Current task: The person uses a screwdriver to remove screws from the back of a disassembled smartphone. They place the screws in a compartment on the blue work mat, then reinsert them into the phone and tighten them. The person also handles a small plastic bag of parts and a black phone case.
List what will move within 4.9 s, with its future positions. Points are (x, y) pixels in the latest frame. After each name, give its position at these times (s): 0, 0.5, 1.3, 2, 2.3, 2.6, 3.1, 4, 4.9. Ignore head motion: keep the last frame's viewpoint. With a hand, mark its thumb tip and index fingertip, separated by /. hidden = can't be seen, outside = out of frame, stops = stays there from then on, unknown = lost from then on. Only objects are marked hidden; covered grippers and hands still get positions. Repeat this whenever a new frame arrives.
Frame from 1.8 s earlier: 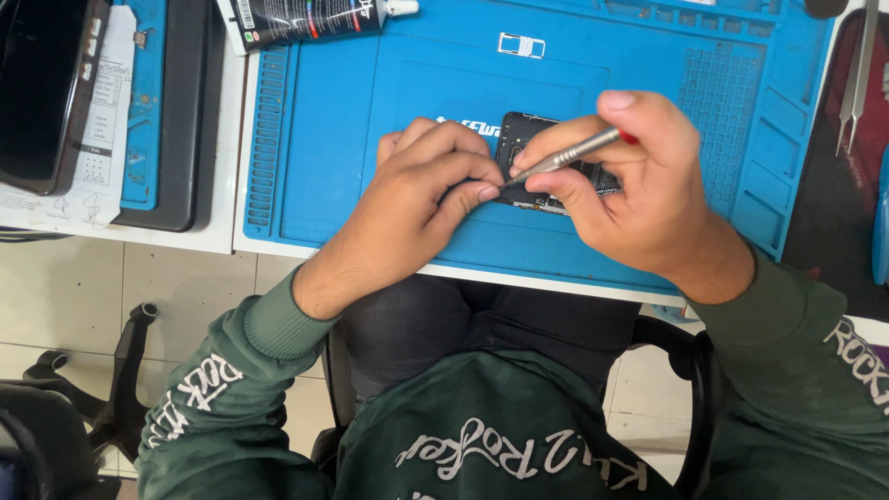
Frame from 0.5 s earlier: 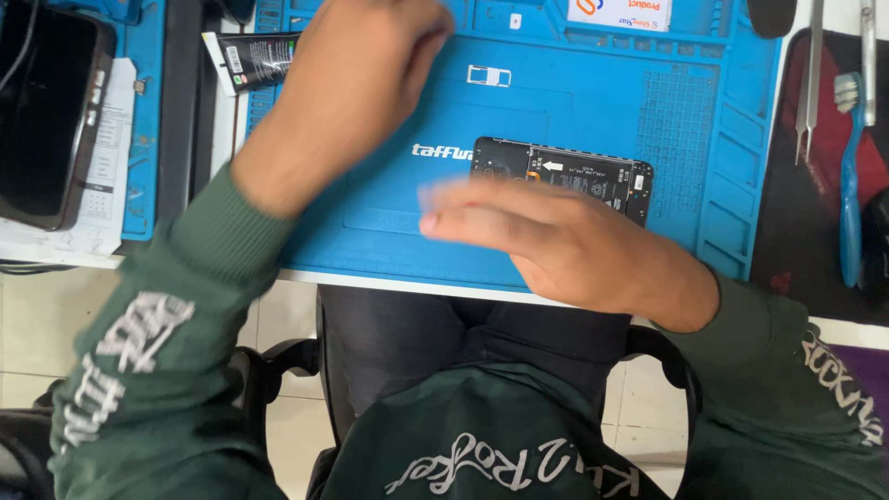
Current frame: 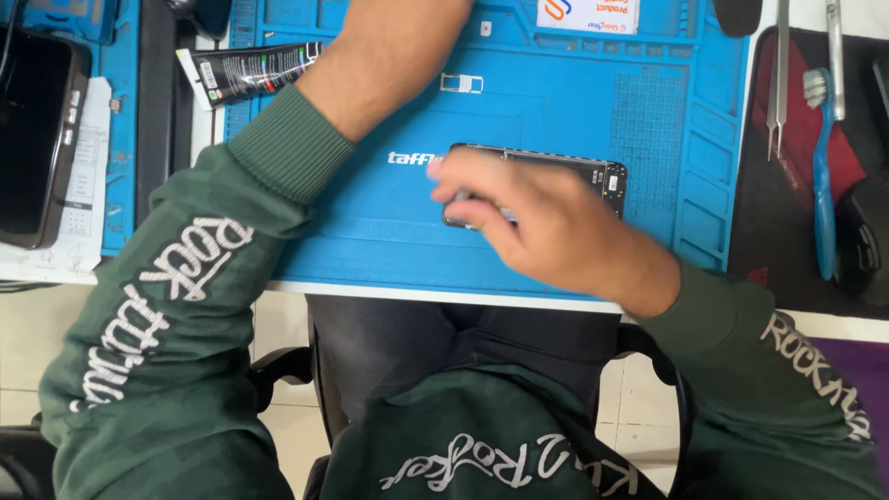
silver screwdriver with red cap: hidden (677, 22) (628, 103) (602, 108) (604, 108) (601, 106) (552, 111) (586, 100) (590, 103)
right hand: (458, 209)/(444, 169) outside (599, 125)/(741, 21) (573, 129)/(672, 53) (578, 126)/(666, 52) (573, 131)/(666, 50) (531, 129)/(590, 59) (560, 125)/(673, 31) (568, 120)/(713, 8)

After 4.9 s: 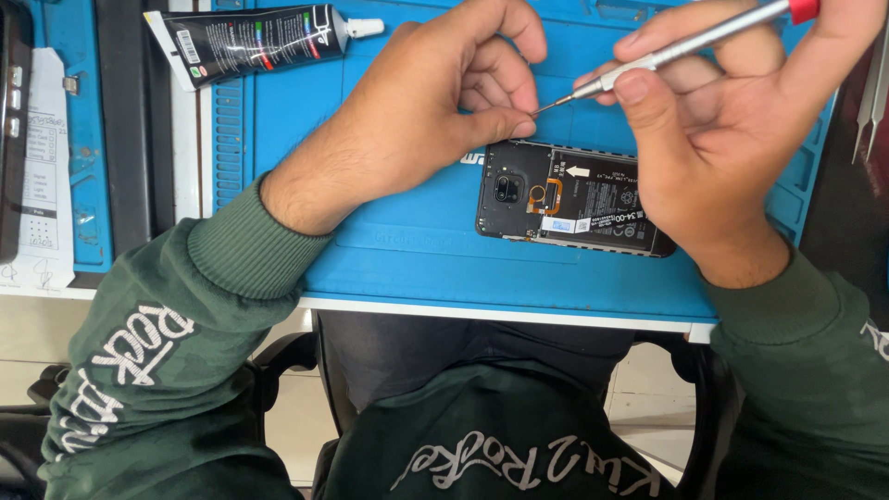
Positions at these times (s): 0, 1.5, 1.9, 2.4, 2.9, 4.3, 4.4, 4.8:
silver screwdriver with red cap: (672, 53) (569, 94) (547, 105) (550, 115) (671, 21) (540, 117) (523, 125) (506, 127)
left hand: (528, 124)/(531, 63) (490, 101)/(520, 90) (512, 135)/(516, 123) (483, 144)/(471, 124) (496, 145)/(496, 133) (479, 164)/(497, 150) (468, 152)/(492, 140) (413, 12)/outside
right hand: (641, 74)/outside (535, 115)/(560, 59) (533, 139)/(552, 82) (537, 137)/(544, 86) (613, 59)/outside (522, 141)/(531, 60) (522, 145)/(513, 78) (525, 138)/(502, 106)

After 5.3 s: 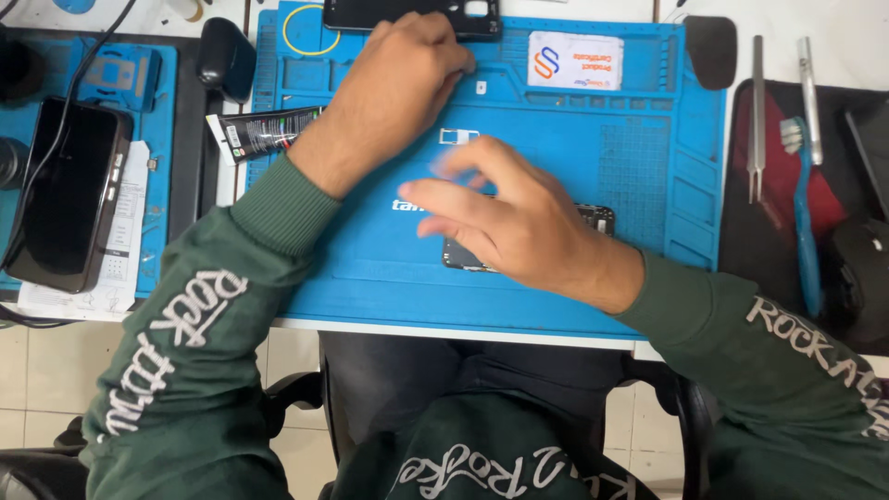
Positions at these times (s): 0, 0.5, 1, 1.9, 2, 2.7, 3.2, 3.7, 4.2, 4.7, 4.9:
silver screwdriver with red cap: (456, 178) (453, 187) (579, 82) (553, 126) (547, 142) (545, 165) (517, 186) (479, 230) hidden hidden hidden
left hand: (458, 83)/(467, 76) (463, 100)/(475, 97) (469, 102)/(481, 94) (453, 184)/(448, 150) (457, 196)/(452, 157) (455, 206)/(439, 158) (454, 213)/(450, 171) (425, 248)/(458, 223) (432, 239)/(463, 218) (424, 133)/(430, 116) (452, 107)/(446, 100)
right hand: (429, 225)/(411, 190) (458, 202)/(423, 159) (574, 76)/(643, 2) (528, 139)/(625, 66) (515, 156)/(598, 95) (523, 179)/(591, 120) (503, 196)/(534, 142) (475, 243)/(465, 203) (469, 246)/(433, 229) (451, 277)/(439, 252) (440, 275)/(432, 242)

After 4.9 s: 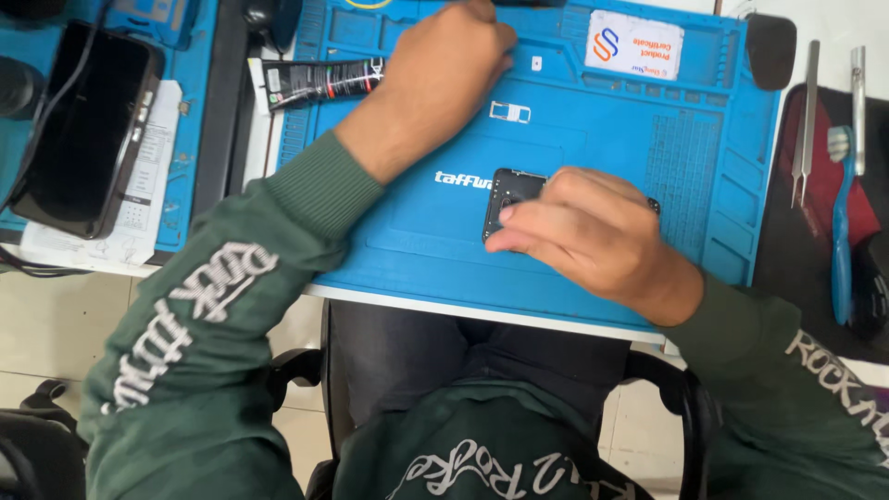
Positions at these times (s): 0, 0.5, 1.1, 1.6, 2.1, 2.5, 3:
silver screwdriver with red cap: hidden (514, 196) (647, 107) (652, 112) (657, 118) (647, 119) (578, 189)
left hand: (504, 59)/(498, 50) (505, 34)/(508, 26) (534, 161)/(539, 117) (532, 165)/(537, 124) (532, 163)/(531, 132) (528, 162)/(530, 131) (514, 225)/(544, 190)
right hand: (491, 243)/(496, 206) (512, 201)/(495, 170) (622, 121)/(716, 59) (619, 129)/(708, 51) (623, 130)/(726, 53) (615, 134)/(701, 54) (562, 207)/(580, 142)

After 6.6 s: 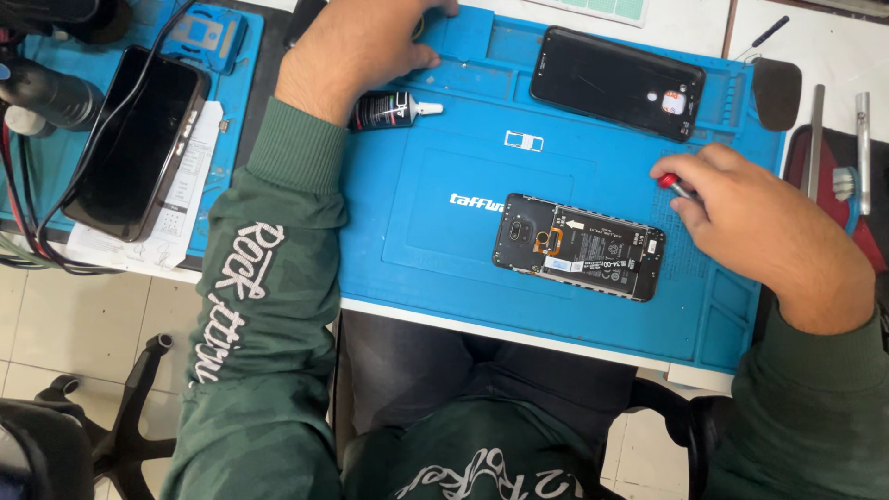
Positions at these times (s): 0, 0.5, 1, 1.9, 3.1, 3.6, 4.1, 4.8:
silver screwdriver with red cap: (683, 192) (685, 188) (672, 190) hidden (711, 226) (711, 226) (782, 145) (728, 184)
right hand: (677, 199)/(666, 174) (679, 196)/(668, 170) (658, 197)/(664, 142) outside unknown

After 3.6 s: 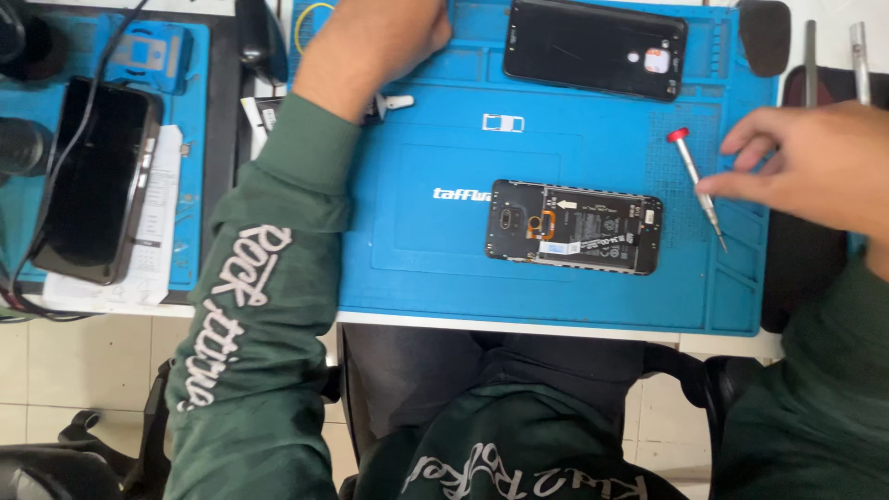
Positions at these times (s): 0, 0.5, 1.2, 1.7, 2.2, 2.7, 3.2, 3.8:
silver screwdriver with red cap: (697, 186) (764, 87) (703, 141) (691, 153) (667, 137) (594, 187) (541, 187) (541, 182)
right hand: (714, 197)/(747, 151) (746, 102)/(742, 81) (631, 160)/(694, 128) (620, 163)/(676, 139) (613, 163)/(657, 129) (558, 215)/(576, 180) (524, 222)/(554, 134) (543, 198)/(547, 135)

